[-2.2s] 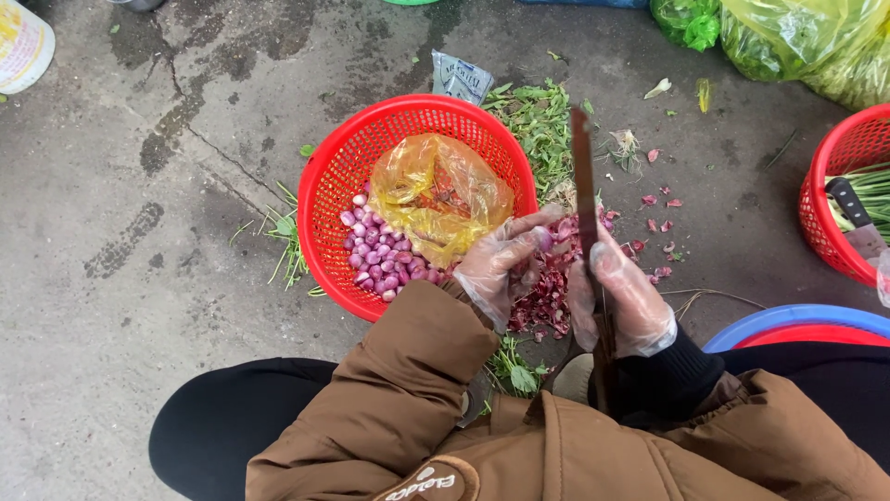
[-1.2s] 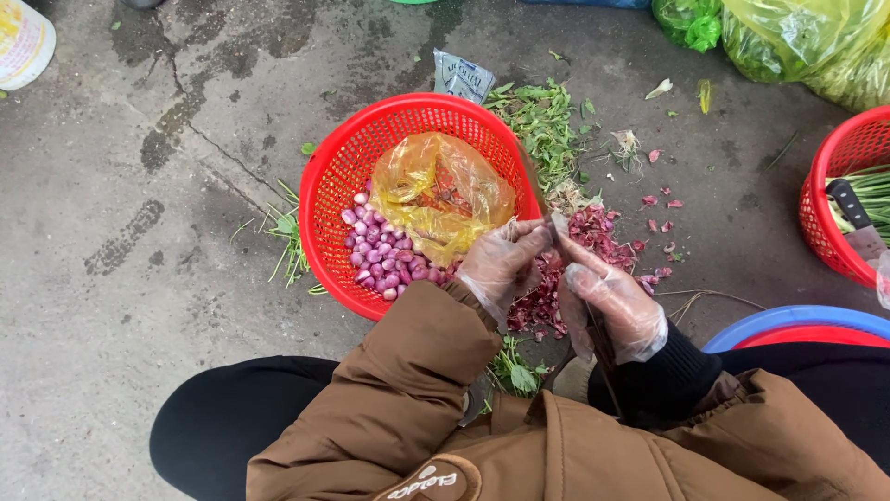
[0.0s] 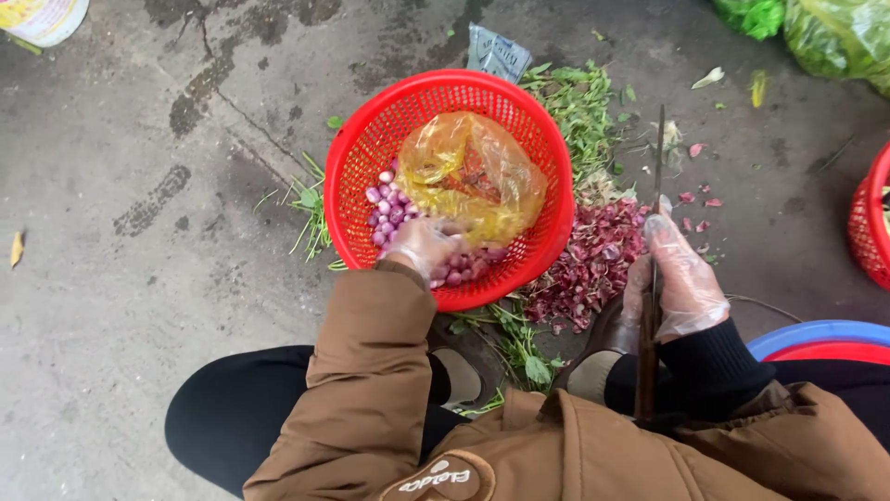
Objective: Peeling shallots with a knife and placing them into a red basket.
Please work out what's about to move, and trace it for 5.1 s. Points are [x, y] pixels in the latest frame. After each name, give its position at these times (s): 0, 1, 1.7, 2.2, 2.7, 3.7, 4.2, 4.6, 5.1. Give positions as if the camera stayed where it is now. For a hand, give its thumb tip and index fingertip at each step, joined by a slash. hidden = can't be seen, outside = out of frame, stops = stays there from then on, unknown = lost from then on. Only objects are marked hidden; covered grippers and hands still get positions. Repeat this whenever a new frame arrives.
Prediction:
long dark knife: [652, 264] [601, 266] [636, 259] [644, 252] [593, 263] [592, 257] [616, 253] [606, 256] [624, 254]
left hand: [465, 236]/[461, 233] [581, 241]/[583, 212] [579, 236]/[583, 205] [576, 218]/[577, 204] [577, 208]/[579, 201] [576, 217]/[586, 209] [588, 221]/[593, 218] [580, 214]/[583, 210] [601, 234]/[594, 212]
right hand: [658, 227]/[658, 208] [603, 270]/[596, 223] [661, 215]/[625, 283] [642, 238]/[638, 194] [587, 286]/[605, 213] [586, 284]/[609, 225] [622, 265]/[605, 223] [602, 271]/[607, 216] [639, 259]/[611, 218]

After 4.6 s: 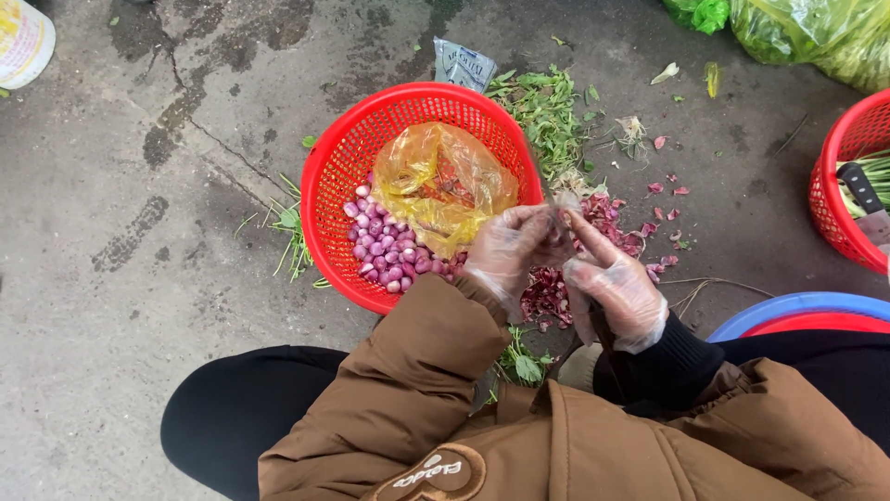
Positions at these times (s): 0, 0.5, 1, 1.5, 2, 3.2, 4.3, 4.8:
long dark knife: [573, 253] [588, 250] [581, 250] [575, 261] [591, 250] [577, 260] [588, 253] [617, 244]
left hand: [546, 215]/[549, 212] [568, 233]/[559, 213] [561, 215]/[558, 211] [553, 227]/[553, 213] [532, 240]/[545, 217] [571, 220]/[565, 211] [549, 214]/[553, 210] [545, 220]/[545, 205]
right hand: [570, 269]/[571, 215] [601, 254]/[573, 217] [591, 252]/[565, 215] [568, 270]/[565, 216] [584, 254]/[585, 206] [562, 267]/[575, 220] [598, 243]/[572, 217] [607, 231]/[637, 175]

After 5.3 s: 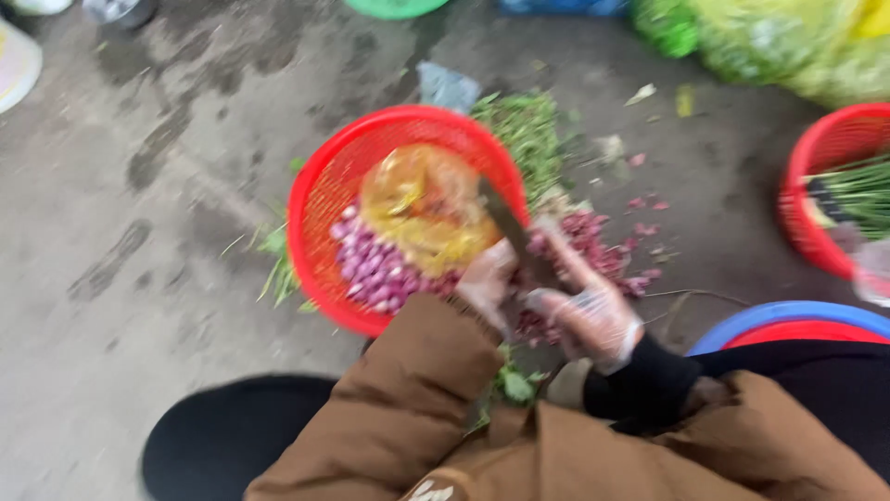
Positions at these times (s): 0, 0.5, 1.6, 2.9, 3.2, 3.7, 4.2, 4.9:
long dark knife: [548, 283] [548, 283] [558, 291] [564, 287] [564, 282] [567, 279] [602, 282] [560, 283]
left hand: [534, 235]/[536, 246] [528, 250]/[540, 248] [525, 245]/[523, 241] [537, 249]/[535, 238] [548, 246]/[542, 230] [520, 241]/[531, 244] [532, 246]/[541, 235] [543, 244]/[537, 226]
right hand: [535, 302]/[550, 233] [525, 304]/[540, 239] [550, 294]/[549, 240] [559, 290]/[547, 236] [570, 275]/[551, 243] [585, 284]/[553, 246] [589, 263]/[593, 218] [555, 295]/[550, 244]

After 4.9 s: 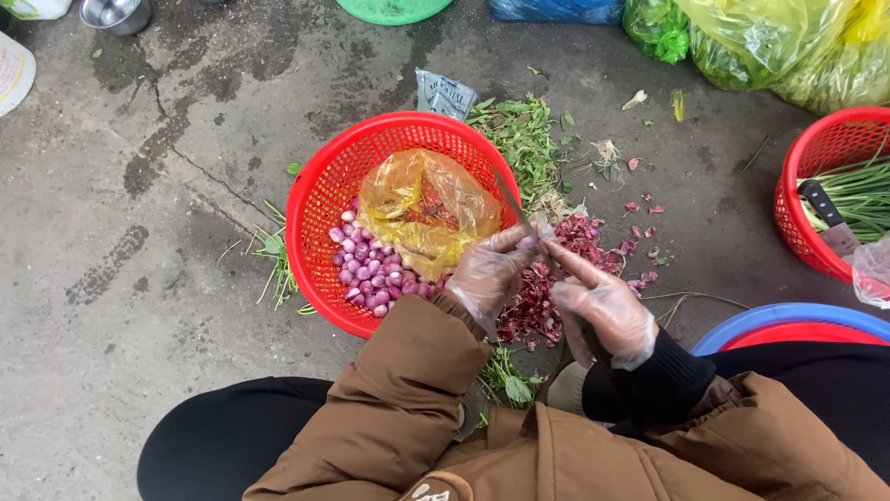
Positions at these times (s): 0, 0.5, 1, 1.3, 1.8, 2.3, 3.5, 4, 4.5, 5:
long dark knife: [560, 283] [563, 284] [566, 283] [571, 284] [574, 279] [603, 273] [570, 288] [592, 275] [577, 281] [559, 279]
small purple shallot: hidden hidden hidden hidden hidden hidden hidden hidden [512, 235] [538, 242]
left hand: [544, 243]/[538, 225] [543, 243]/[540, 230] [538, 244]/[539, 234] [539, 245]/[540, 231] [536, 244]/[539, 227] [517, 237]/[522, 236] [532, 247]/[538, 240] [394, 262]/[396, 257] [500, 242]/[509, 211] [536, 246]/[540, 220]
right hand: [555, 294]/[550, 244] [562, 293]/[546, 241] [563, 292]/[549, 244] [568, 285]/[555, 241] [582, 273]/[566, 237] [606, 256]/[598, 219] [579, 274]/[543, 265] [604, 249]/[591, 261] [587, 281]/[557, 255] [560, 303]/[551, 248]

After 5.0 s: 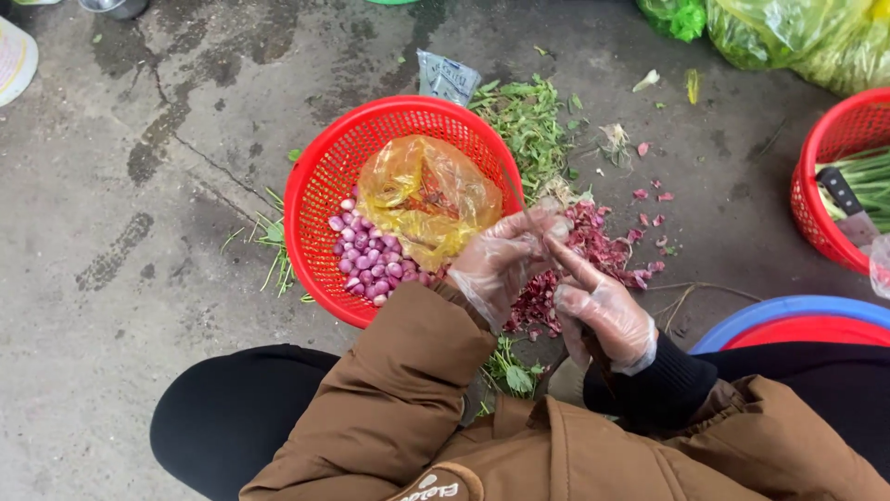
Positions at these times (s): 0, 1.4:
right hand: [561, 300]/[553, 243] [576, 289]/[551, 245]

